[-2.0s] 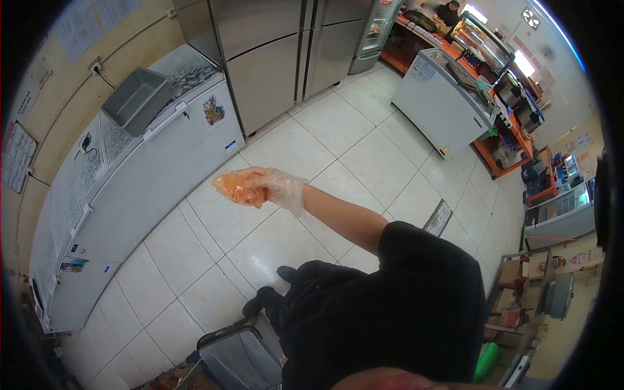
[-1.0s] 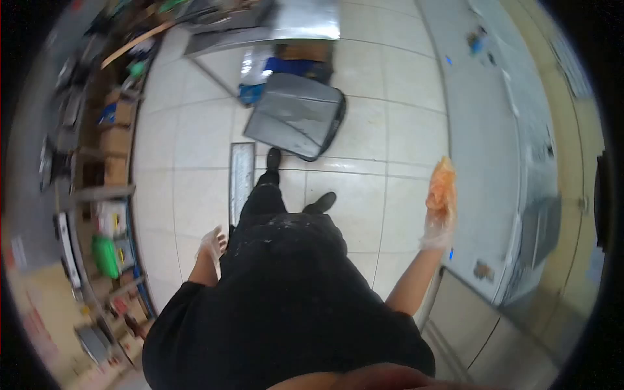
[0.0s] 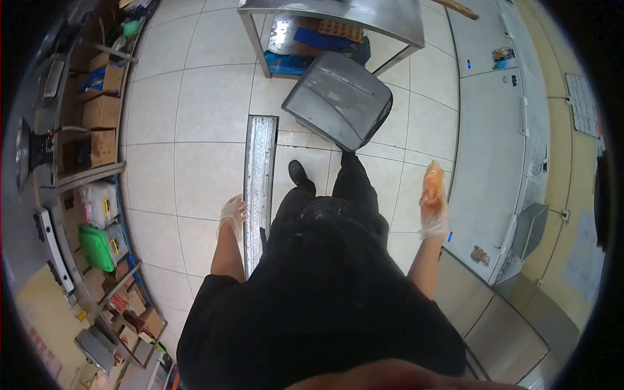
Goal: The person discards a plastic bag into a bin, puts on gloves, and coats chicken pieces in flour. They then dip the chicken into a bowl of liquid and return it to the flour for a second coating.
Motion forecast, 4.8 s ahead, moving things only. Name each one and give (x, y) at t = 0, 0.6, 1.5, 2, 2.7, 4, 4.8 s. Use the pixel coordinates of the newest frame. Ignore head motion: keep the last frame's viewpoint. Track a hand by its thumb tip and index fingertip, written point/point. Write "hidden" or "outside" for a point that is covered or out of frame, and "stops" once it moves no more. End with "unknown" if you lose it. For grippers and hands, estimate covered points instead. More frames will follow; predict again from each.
orange-stained plastic bag: (433, 183) (430, 165) (406, 176) (365, 165) (343, 149) hidden hidden
left hand: (240, 196)/(241, 197) (241, 183)/(241, 185) (226, 146)/(226, 151) (203, 94)/(202, 100) (217, 81)/(215, 84) (283, 89)/(277, 88) (330, 256)/(326, 252)
right hand: (442, 190)/(437, 178) (440, 171)/(434, 161) (414, 173)/(409, 164) (377, 165)/(376, 161) (334, 153)/(344, 155) (265, 254)/(258, 244) (264, 329)/(262, 318)

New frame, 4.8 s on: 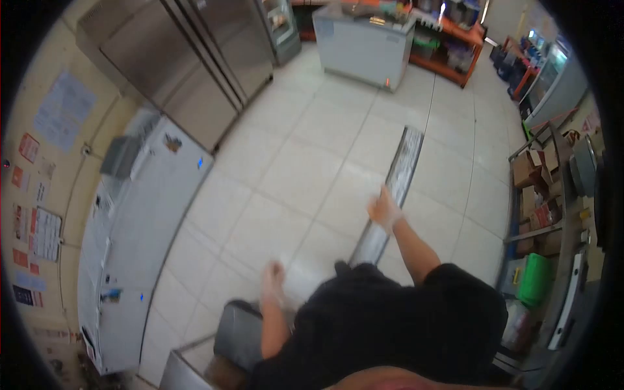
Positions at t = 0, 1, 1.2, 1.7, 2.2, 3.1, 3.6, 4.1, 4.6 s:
left hand: (274, 264)/(279, 264) (359, 221)/(359, 215) (336, 297)/(335, 267) outside/(238, 365) outside outside outside unknown
right hand: (378, 192)/(374, 207) (394, 145)/(366, 132) (415, 206)/(402, 204) outside outside outside outside unknown

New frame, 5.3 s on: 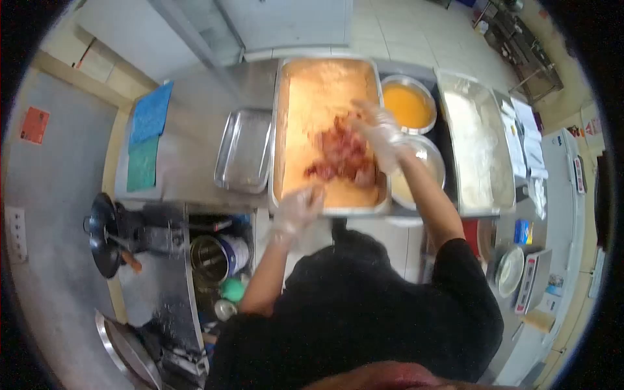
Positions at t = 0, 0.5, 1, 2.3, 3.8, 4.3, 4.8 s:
pile of chicken pieces: (342, 153) (342, 153) (342, 153) (342, 153) (342, 153) (342, 153) (327, 138)
left hand: (322, 194)/(319, 189) (323, 187)/(320, 188) (322, 191)/(318, 190) (312, 153)/(300, 146) (317, 149)/(335, 166) (316, 165)/(304, 168) (312, 113)/(326, 129)
right hand: (352, 121)/(357, 103) (313, 82)/(316, 78) (288, 91)/(292, 83) (333, 90)/(345, 80) (347, 155)/(343, 163) (340, 178)/(349, 183) (342, 133)/(331, 141)

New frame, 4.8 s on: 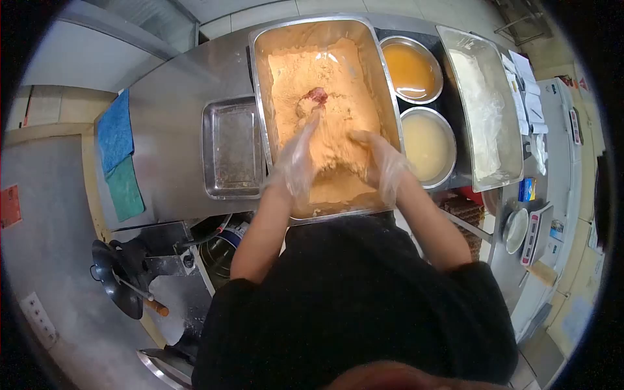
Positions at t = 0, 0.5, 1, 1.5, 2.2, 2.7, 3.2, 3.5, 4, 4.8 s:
pile of chicken pieces: (330, 132) (328, 132) (331, 141) (333, 139) (334, 139) (344, 141) (347, 139) (344, 140) (348, 139) (325, 139)
left hand: (312, 114)/(327, 122) (332, 101)/(319, 101) (318, 129)/(308, 133) (329, 138)/(308, 145) (338, 158)/(322, 152) (316, 159)/(313, 147) (332, 153)/(320, 147) (332, 152)/(313, 149) (328, 149)/(309, 152) (312, 148)/(290, 140)
right hand: (351, 129)/(337, 138) (326, 125)/(339, 96) (336, 138)/(345, 128) (340, 133)/(347, 134) (337, 170)/(348, 153) (352, 194)/(356, 157) (342, 186)/(355, 174) (346, 196)/(357, 176) (344, 170)/(352, 164) (361, 137)/(366, 126)

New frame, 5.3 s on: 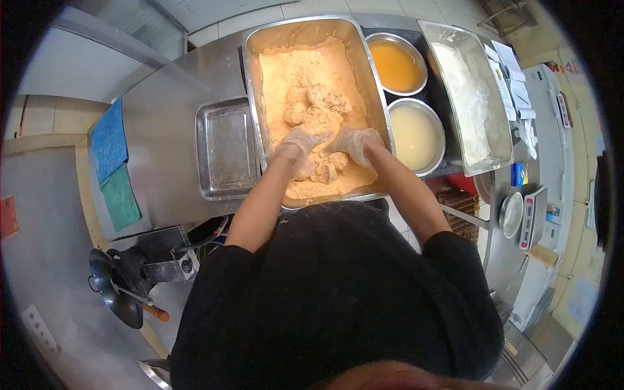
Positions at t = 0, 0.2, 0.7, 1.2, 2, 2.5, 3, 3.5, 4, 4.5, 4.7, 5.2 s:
pile of chicken pieces: (320, 132) (322, 129) (326, 135) (327, 129) (324, 129) (329, 129) (324, 135) (324, 124) (322, 116) (325, 121) (324, 127) (321, 127)
left hand: (332, 129)/(316, 132) (308, 106)/(296, 130) (334, 158)/(325, 154) (332, 162)/(312, 157) (335, 183)/(323, 163) (319, 172)/(318, 170) (313, 158)/(305, 159) (320, 104)/(319, 106) (316, 111)/(307, 115) (314, 111)/(305, 122) (333, 140)/(318, 143) (316, 130)/(296, 139)
right hand: (329, 154)/(338, 138) (333, 151)/(335, 136) (332, 172)/(345, 157) (336, 173)/(349, 147) (354, 175)/(346, 163) (348, 171)/(354, 158) (348, 150)/(358, 138) (321, 120)/(334, 104) (337, 106)/(339, 110) (329, 122)/(338, 120) (333, 153)/(343, 139) (331, 144)/(339, 132)

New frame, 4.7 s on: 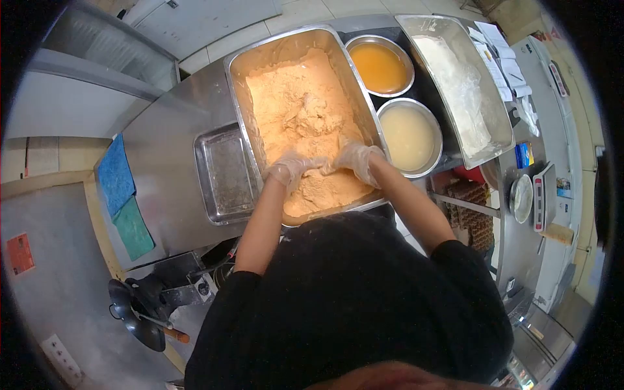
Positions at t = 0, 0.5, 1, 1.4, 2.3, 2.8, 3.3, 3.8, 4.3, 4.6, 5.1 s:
left hand: (325, 154)/(313, 158) (310, 146)/(293, 157) (313, 147)/(306, 156) (332, 169)/(322, 164) (315, 133)/(294, 122) (325, 138)/(320, 145) (300, 129)/(291, 132) (308, 148)/(305, 138) (314, 165)/(297, 160) (324, 179)/(303, 167) (317, 170)/(293, 170)
right hand: (328, 166)/(338, 150) (326, 157)/(333, 143) (327, 154)/(332, 146) (333, 178)/(338, 158) (308, 128)/(324, 123) (334, 166)/(334, 150) (337, 163)/(347, 139) (335, 170)/(338, 167) (345, 191)/(341, 179) (338, 182)/(343, 149) (342, 160)/(349, 138)

